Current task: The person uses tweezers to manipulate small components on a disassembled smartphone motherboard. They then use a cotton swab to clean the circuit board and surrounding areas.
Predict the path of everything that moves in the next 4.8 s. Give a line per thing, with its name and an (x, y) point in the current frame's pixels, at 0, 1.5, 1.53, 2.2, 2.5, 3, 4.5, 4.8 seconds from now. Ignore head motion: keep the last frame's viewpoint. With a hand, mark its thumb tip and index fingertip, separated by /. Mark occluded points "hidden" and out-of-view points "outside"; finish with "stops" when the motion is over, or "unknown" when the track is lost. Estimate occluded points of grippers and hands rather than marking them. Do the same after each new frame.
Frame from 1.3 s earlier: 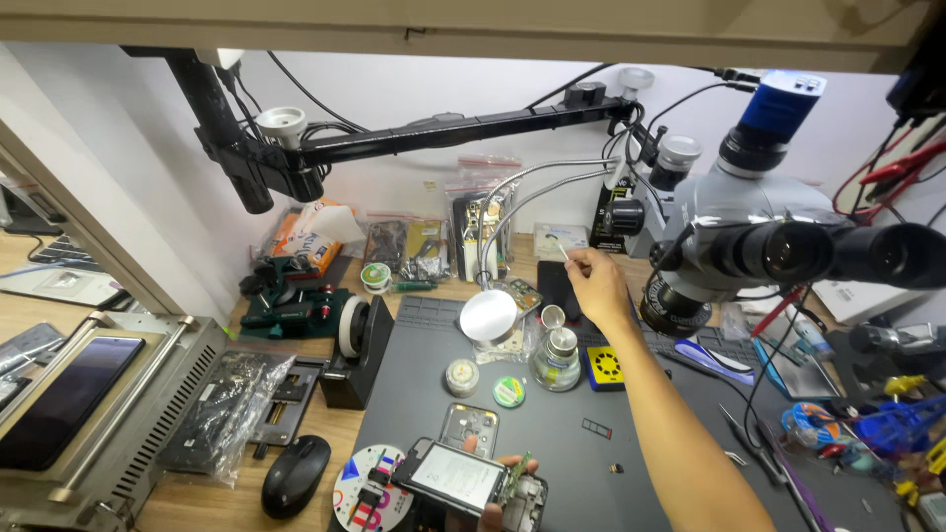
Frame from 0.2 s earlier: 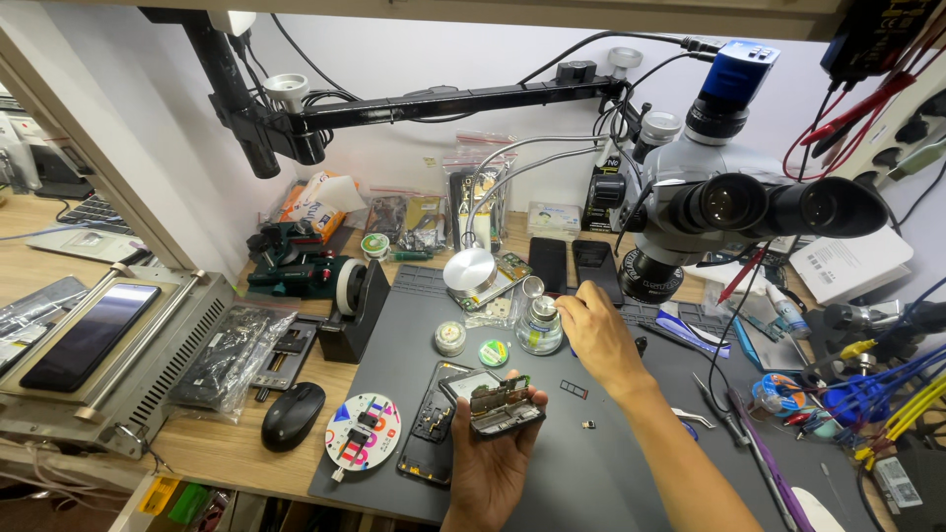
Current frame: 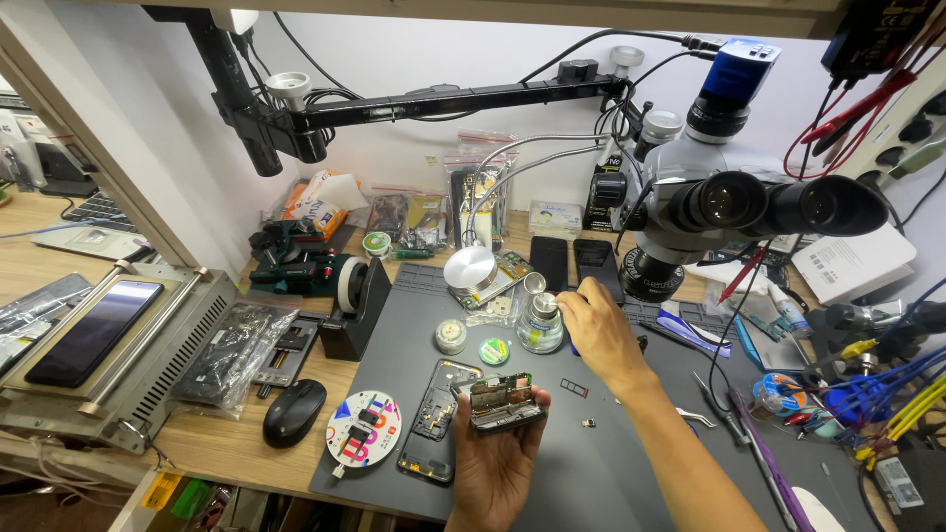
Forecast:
disassembled smartphone with exposed motherboard: (500, 402) (525, 416) (525, 417) (509, 393) (456, 343) (447, 326) (462, 335) (464, 336)
white cotton swab: (554, 301) (552, 400) (552, 400) (531, 377) (516, 314) (509, 292) (484, 322) (486, 322)
left hand: (461, 406)/(520, 393) (483, 417)/(542, 408) (484, 417)/(539, 407) (469, 394)/(520, 384) (422, 348)/(474, 342) (408, 338)/(465, 333) (423, 339)/(470, 334) (425, 340)/(471, 334)
right hand: (563, 316)/(561, 309) (564, 417)/(560, 405) (564, 418)/(560, 406) (543, 392)/(537, 383) (528, 324)/(527, 333) (530, 287)/(525, 299) (494, 336)/(496, 322) (496, 335)/(497, 324)

